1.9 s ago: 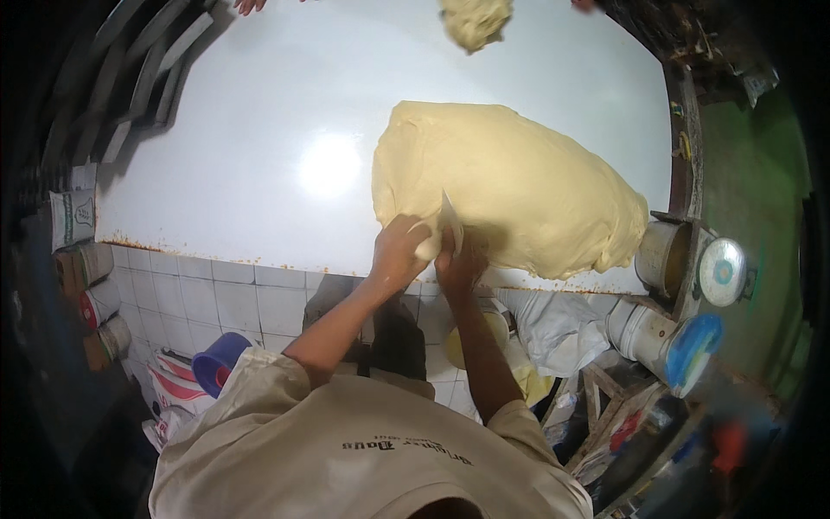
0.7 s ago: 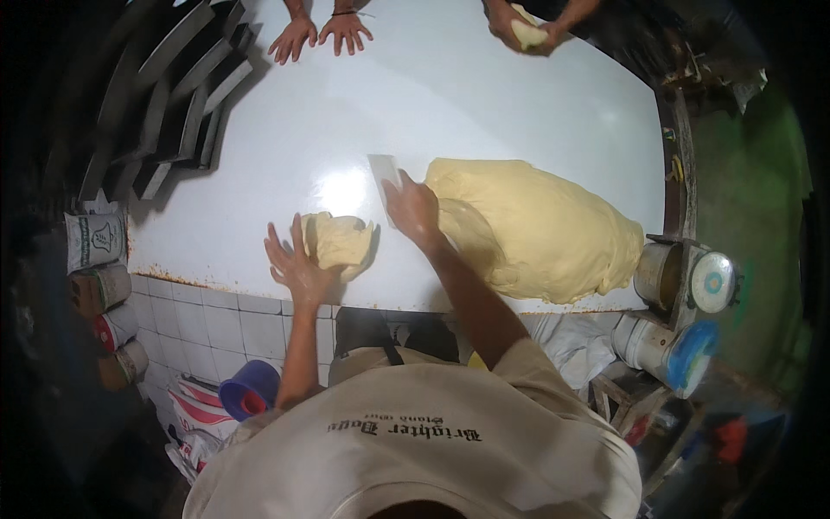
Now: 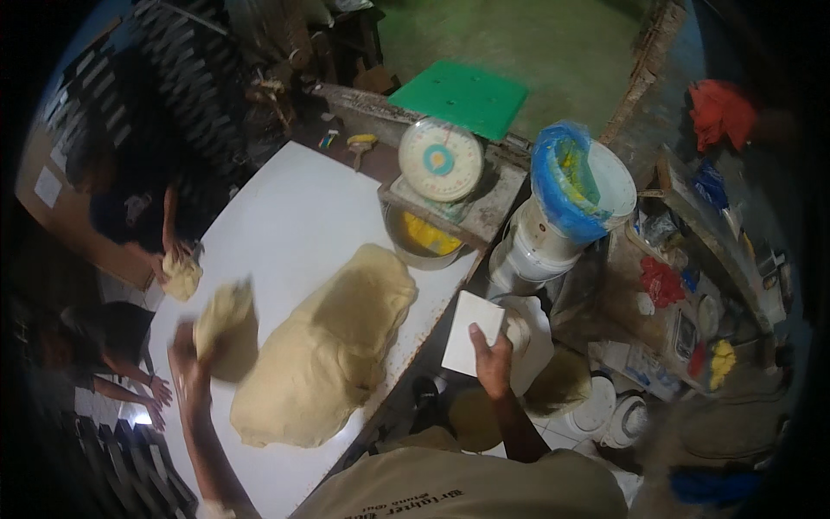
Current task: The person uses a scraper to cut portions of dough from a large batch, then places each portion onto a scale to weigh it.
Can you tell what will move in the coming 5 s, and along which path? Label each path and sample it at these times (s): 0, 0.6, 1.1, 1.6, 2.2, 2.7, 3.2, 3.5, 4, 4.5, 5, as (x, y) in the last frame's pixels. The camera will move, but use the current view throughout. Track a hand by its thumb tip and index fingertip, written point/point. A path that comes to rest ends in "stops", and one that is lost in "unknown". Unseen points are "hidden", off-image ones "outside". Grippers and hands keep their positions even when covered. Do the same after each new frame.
white dough scraper: (472, 333) (539, 353) (531, 344) (432, 345) (271, 388) (263, 397) (365, 345) (491, 317) (487, 317) (401, 292) (338, 351)
pale yellow dough portion: (227, 331) (462, 88) stops
small dough scrap: hidden hidden hidden hidden hidden (241, 424) (240, 201) (455, 45) hidden hidden hidden
left hand: (218, 344)/(212, 325) (476, 84)/(467, 49) (337, 132)/(319, 108) (276, 361)/(269, 369) (253, 397)/(249, 405) (224, 412)/(231, 412) (228, 232)/(227, 202) (465, 72)/(447, 61) (393, 145)/(368, 132) (355, 297)/(348, 299) (325, 300)/(325, 301)
right hand: (473, 329)/(473, 326) (549, 348)/(552, 347) (541, 336)/(540, 332) (427, 340)/(431, 335) (260, 384)/(270, 369) (256, 396)/(262, 390) (346, 337)/(354, 337) (486, 311)/(490, 304) (487, 308)/(491, 301) (398, 283)/(404, 285) (326, 329)/(327, 326)

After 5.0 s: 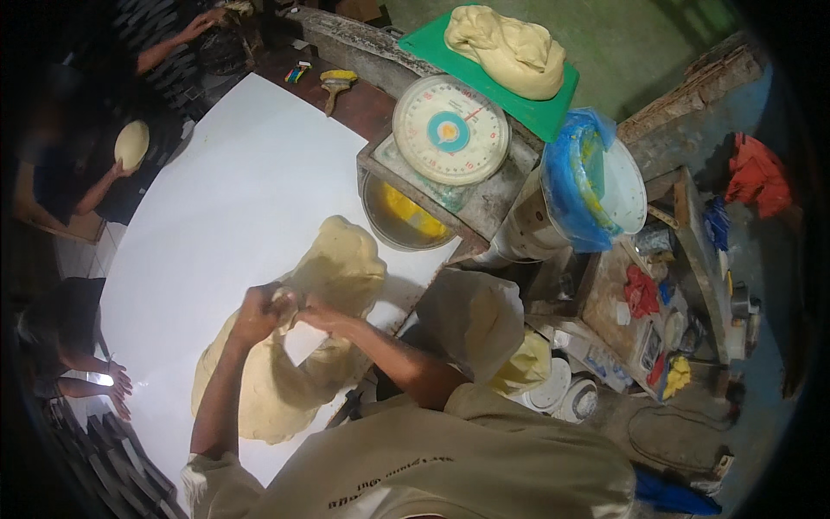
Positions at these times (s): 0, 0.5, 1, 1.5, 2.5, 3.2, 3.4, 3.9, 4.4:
white dough scraper: (303, 341) (354, 283) (449, 302) (461, 307) (344, 251) (398, 279) (449, 304) (461, 311) (394, 393)
pale yellow dough portion: (506, 52) (506, 52) (506, 52) (506, 52) (506, 52) (534, 49) (531, 53) outside (98, 334)
left hand: (290, 292)/(290, 291) (537, 51)/(531, 12) (572, 28)/outside (597, 59)/outside (319, 282)/(321, 269) (543, 82)/(534, 5) (541, 106)/(538, 29) outside (108, 337)/(108, 320)
right hand: (290, 317)/(290, 308) (350, 282)/(356, 277) (454, 297)/(451, 291) (462, 299)/(462, 293) (340, 250)/(352, 246) (395, 275)/(396, 266) (456, 296)/(449, 288) (467, 310)/(465, 300) (389, 384)/(399, 363)

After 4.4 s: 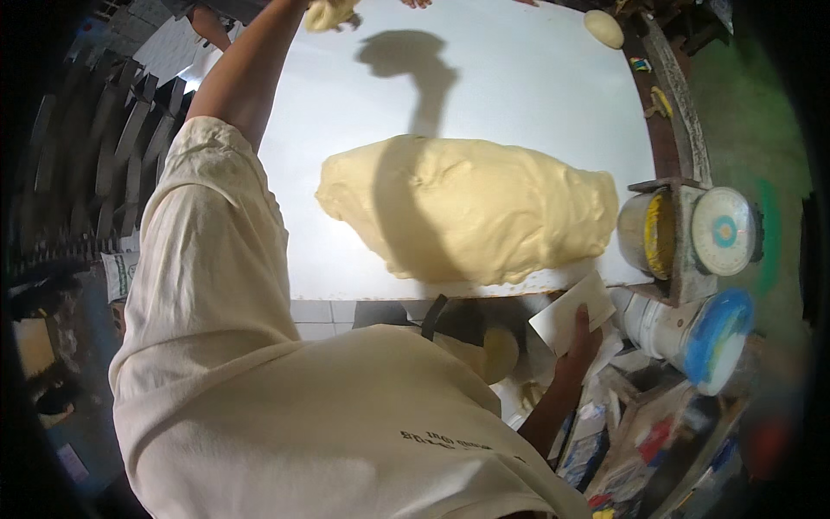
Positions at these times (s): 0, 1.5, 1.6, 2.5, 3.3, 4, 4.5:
white dough scraper: (571, 313) (381, 192) (379, 179) (591, 292) (615, 372) (604, 324) (547, 199)
pale yellow dough portion: (331, 13) (283, 33) stops
pale yellow dough portion: hidden (338, 191) (338, 191) (541, 27) (774, 217) (782, 227) (782, 227)
left hand: (380, 18)/(384, 12) (346, 214)/(348, 182) (344, 214)/(345, 187) (572, 18)/outside (780, 224)/(798, 220) (505, 187)/(499, 155) (499, 180)/(488, 173)
right hand: (588, 302)/(590, 296) (376, 207)/(390, 211) (374, 194)/(387, 197) (598, 290)/(594, 285) (625, 379)/(619, 377) (614, 323)/(608, 323) (556, 192)/(551, 200)

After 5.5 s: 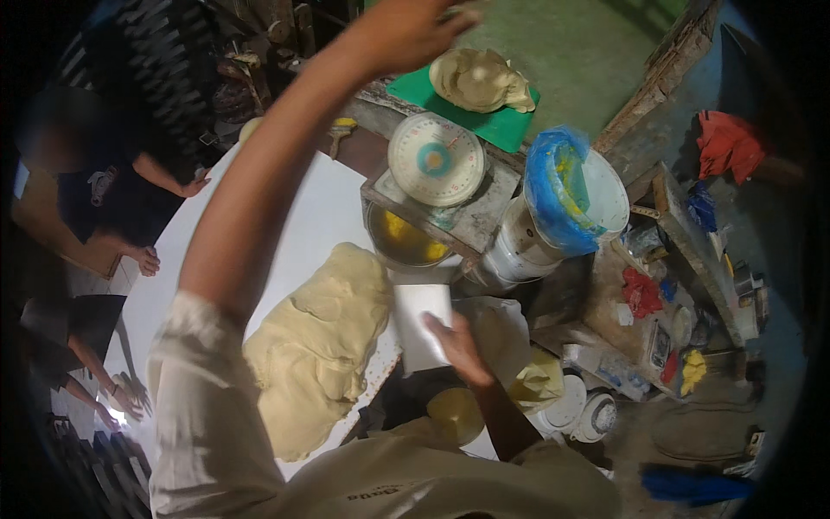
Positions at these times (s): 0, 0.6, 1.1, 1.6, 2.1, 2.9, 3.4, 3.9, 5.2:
white dough scraper: (423, 327) (494, 338) (465, 329) (341, 300) (259, 386) (419, 321) (434, 336) (377, 284) (417, 306)
small dough scrap: hidden hidden hidden (314, 319) (267, 248) hidden hidden hidden hidden
left hand: (461, 26)/outside (505, 46)/(493, 8) (331, 313)/(326, 294) (317, 321)/(318, 310) (269, 254)/(267, 250) (469, 47)/(451, 31) (334, 300)/(330, 288) (340, 304)/(339, 299) (504, 82)/(490, 61)
right hand: (422, 323)/(423, 319) (502, 334)/(509, 327) (469, 322)/(474, 315) (340, 290)/(347, 290) (264, 376)/(270, 366) (422, 314)/(422, 315) (431, 324)/(428, 323) (379, 278)/(384, 278) (416, 301)/(417, 295)

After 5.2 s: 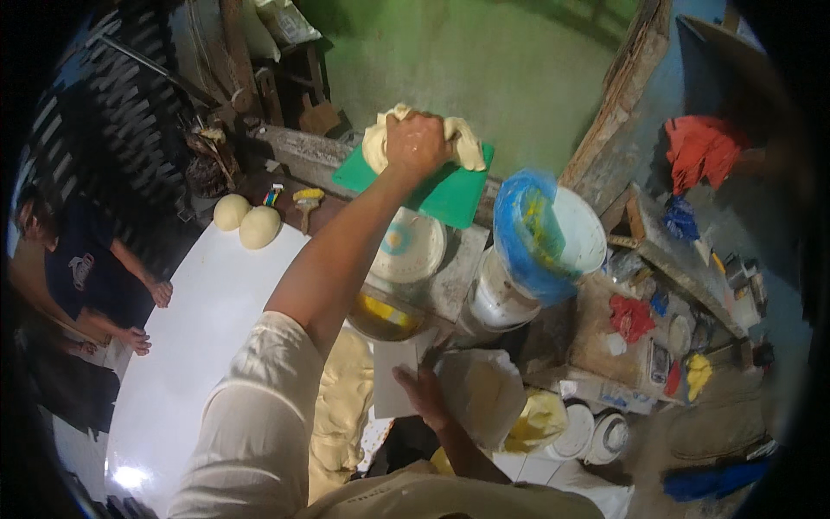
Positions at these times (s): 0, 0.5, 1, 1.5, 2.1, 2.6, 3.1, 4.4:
white dough scraper: (396, 378) (403, 396) (391, 446) (337, 499) (236, 493) (273, 504) (217, 503) (467, 403)
pale yellow dough portion: (418, 140) (168, 168) (158, 413) (146, 364) stops
pale yellow dough portion: hidden hidden hidden hidden outside outside outside (271, 135)
left hand: (450, 137)/(432, 117) (105, 132)/(127, 110) (174, 431)/(166, 417) (316, 507)/(308, 500) outside outside/(270, 514) outside (307, 130)/(291, 94)
right hand: (393, 374)/(394, 366) (412, 390)/(411, 383) (385, 442)/(396, 434) (338, 507)/(343, 499) (247, 500)/(247, 492) (279, 511)/(283, 505) (223, 506)/(220, 500) (477, 402)/(476, 394)

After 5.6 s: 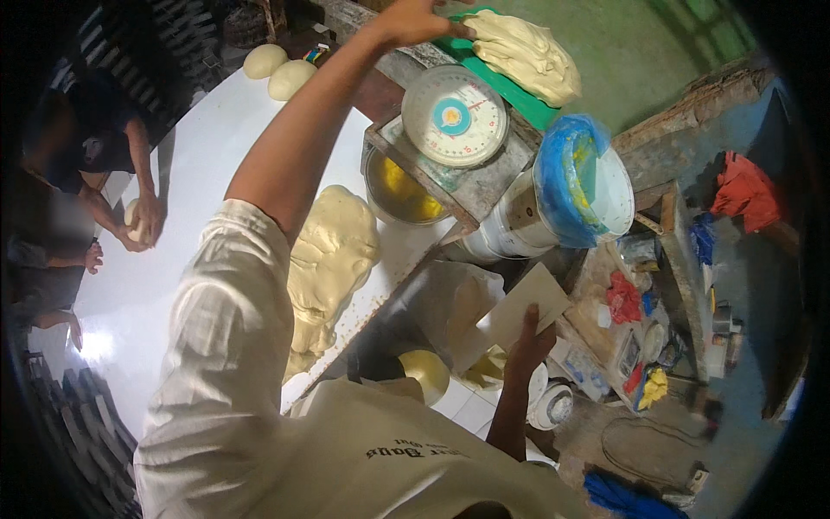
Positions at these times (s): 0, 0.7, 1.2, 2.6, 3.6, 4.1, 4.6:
white dough scraper: (523, 308) (510, 22) (472, 21) (612, 97) (672, 165) (641, 232) (612, 279)
pale yellow dough portion: (523, 57) (478, 35) (544, 57) (526, 61) (534, 61) (528, 57) outside
left hand: (467, 29)/outside (473, 45)/(474, 29) outside (482, 41)/(488, 24) (281, 305)/(266, 286) (531, 111)/(556, 48) outside
right hand: (532, 305)/(532, 303) (510, 6)/(530, 17) (458, 7)/(476, 5) (626, 83)/(620, 85) (691, 163)/(688, 152) (655, 227)/(651, 223) (628, 278)/(632, 269)

